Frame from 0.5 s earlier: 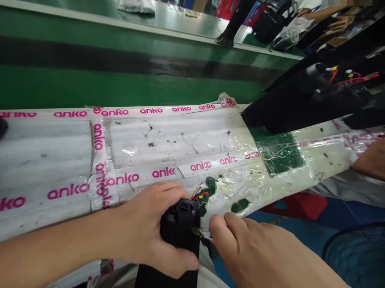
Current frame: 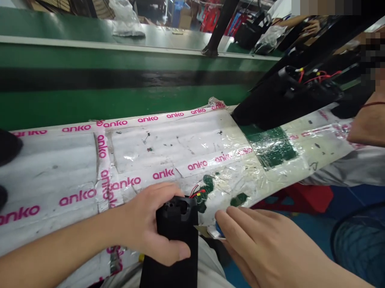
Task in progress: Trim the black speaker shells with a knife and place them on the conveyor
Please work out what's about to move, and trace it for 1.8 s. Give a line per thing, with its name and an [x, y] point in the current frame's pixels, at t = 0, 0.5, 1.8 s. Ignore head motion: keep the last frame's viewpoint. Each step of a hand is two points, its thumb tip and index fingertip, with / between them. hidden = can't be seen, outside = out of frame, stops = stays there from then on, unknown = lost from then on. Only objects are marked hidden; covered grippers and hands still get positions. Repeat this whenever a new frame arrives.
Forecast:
black speaker shell with wires: [174, 248] [175, 242] [183, 250]
blue-handled utility knife: [217, 230] [203, 229] [219, 237]
left hand: [182, 253]/[172, 218] [185, 255]/[178, 217] [185, 268]/[187, 183]
right hand: [233, 227]/[218, 232] [226, 234]/[206, 228] [199, 273]/[191, 210]

